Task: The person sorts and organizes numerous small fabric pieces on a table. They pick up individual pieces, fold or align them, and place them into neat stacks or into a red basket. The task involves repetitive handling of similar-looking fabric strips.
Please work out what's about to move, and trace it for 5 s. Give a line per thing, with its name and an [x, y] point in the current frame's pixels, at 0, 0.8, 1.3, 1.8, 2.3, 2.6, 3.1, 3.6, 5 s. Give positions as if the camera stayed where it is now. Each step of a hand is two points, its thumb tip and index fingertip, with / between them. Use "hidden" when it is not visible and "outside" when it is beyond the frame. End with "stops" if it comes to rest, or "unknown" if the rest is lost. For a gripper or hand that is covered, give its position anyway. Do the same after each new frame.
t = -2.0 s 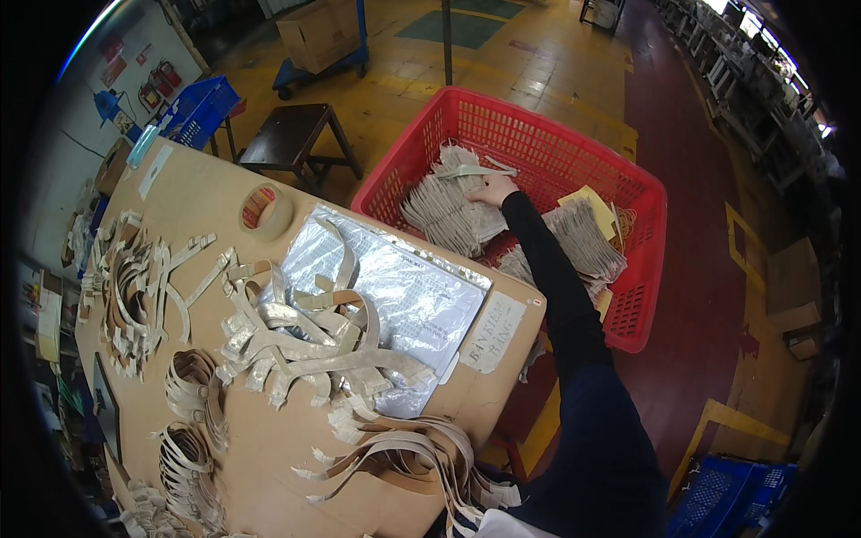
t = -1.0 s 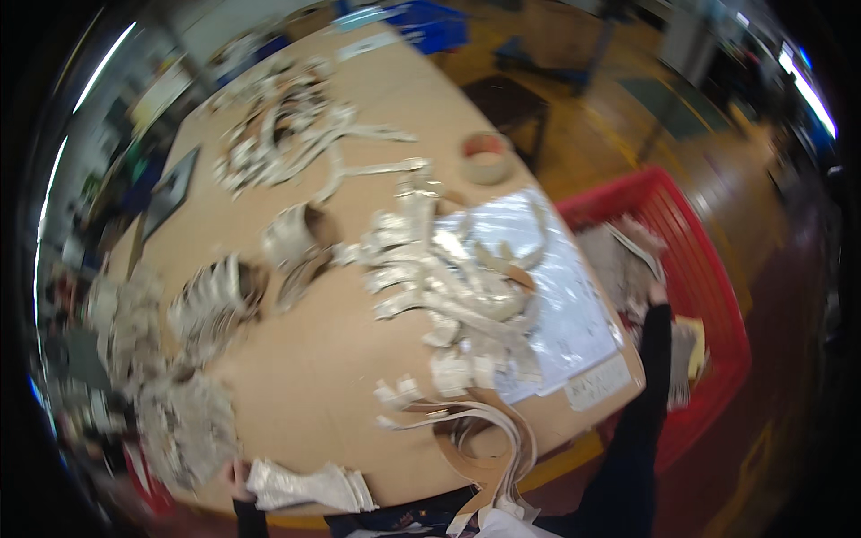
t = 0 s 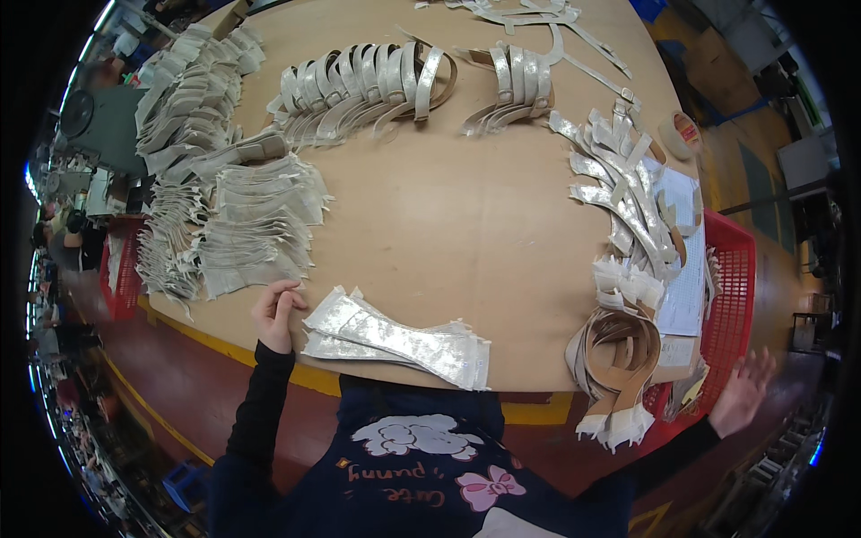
stack of wide silver fabric pieces: [397, 343] [397, 343] [387, 358] [413, 340] [439, 299] [438, 299] [451, 304] [453, 306] [433, 305]
left hand: [285, 291]/[294, 283] [299, 307]/[313, 289] [324, 346]/[322, 313] [343, 351]/[335, 330] [380, 322]/[381, 263] [385, 313]/[384, 266] [394, 305]/[405, 276] [395, 314]/[390, 276] [272, 209]/[269, 191]
right hand: [756, 390]/[766, 361] [475, 358]/[501, 320] [439, 385]/[452, 351] [464, 360]/[482, 314] [481, 327]/[522, 264] [481, 323]/[520, 268] [519, 312]/[519, 291] [522, 309]/[528, 284] [551, 297]/[549, 282]

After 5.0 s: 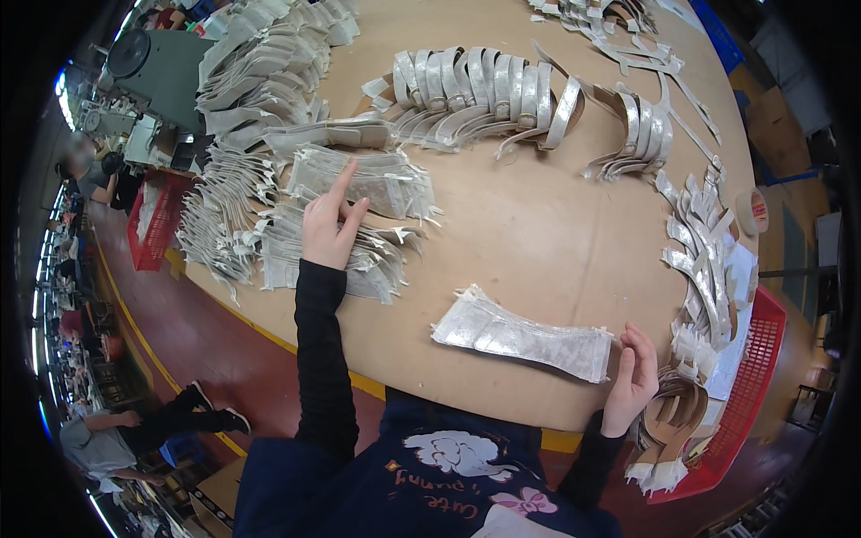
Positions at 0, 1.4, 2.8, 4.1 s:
left hand: [360, 205]/[359, 184] [331, 208]/[346, 177] [342, 199]/[350, 179] [334, 203]/[347, 186]

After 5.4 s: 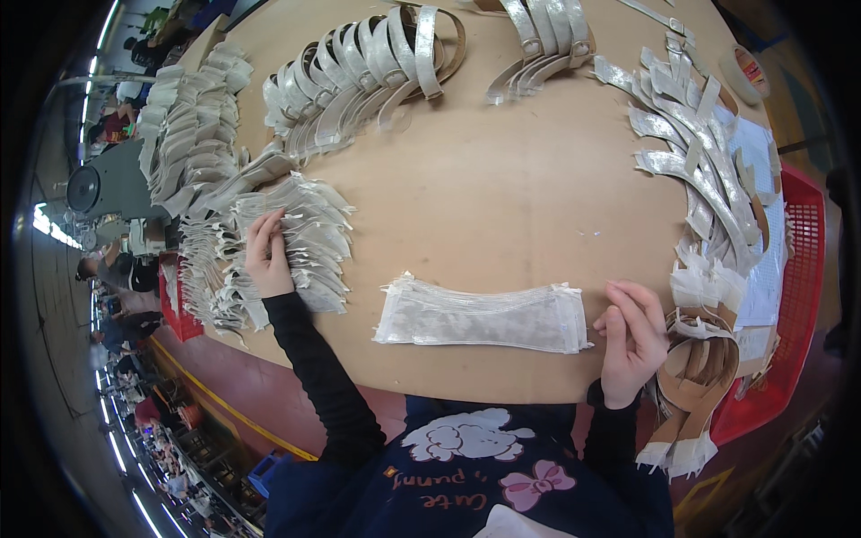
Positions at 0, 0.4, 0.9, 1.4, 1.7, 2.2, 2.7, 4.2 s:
left hand: [275, 231]/[278, 211] [275, 230]/[277, 210] [271, 232]/[273, 209] [267, 233]/[267, 210] [239, 200]/[226, 167] [419, 255]/[437, 232] [430, 439]/[459, 423] [377, 395]/[373, 373]
right hand: [611, 308]/[609, 288] [613, 309]/[612, 285] [606, 315]/[607, 295] [601, 317]/[603, 297] [598, 308]/[599, 285] [627, 295]/[623, 273] [532, 449]/[477, 431] [428, 408]/[381, 378]

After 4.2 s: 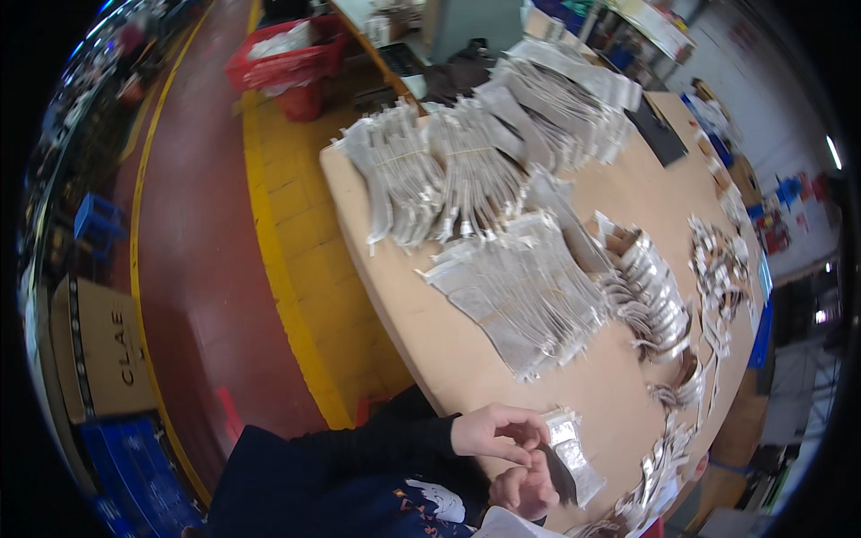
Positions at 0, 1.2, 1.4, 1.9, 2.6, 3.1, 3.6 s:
left hand: [526, 461]/[541, 448] [480, 424]/[484, 418] [484, 420]/[490, 410] [474, 421]/[479, 407] [476, 427]/[480, 413] [475, 425]/[486, 409] [480, 421]/[498, 395]
right hand: [548, 490]/[534, 453] [494, 467]/[472, 424] [498, 461]/[470, 422] [483, 455]/[465, 422] [478, 457]/[461, 423] [459, 466]/[460, 419] [458, 461]/[474, 414]

